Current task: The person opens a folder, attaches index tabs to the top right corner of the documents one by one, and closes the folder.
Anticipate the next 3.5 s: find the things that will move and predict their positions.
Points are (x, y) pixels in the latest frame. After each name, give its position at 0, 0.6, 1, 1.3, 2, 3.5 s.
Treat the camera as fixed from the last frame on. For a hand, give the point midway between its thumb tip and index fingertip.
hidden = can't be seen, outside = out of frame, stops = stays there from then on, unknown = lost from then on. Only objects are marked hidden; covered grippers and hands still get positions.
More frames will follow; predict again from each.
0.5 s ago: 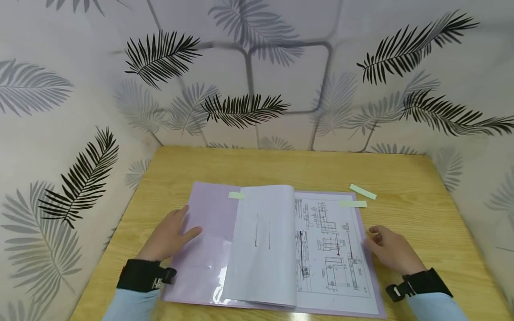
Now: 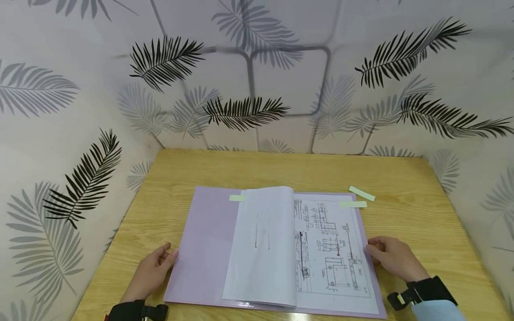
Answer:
purple folder with documents: (275, 252) (275, 252) (274, 250) (273, 248) (276, 246) (294, 247)
left hand: (183, 240) (189, 242) (186, 233) (186, 224) (209, 210) (281, 258)
right hand: (359, 238) (358, 238) (357, 236) (353, 235) (337, 232) (329, 234)

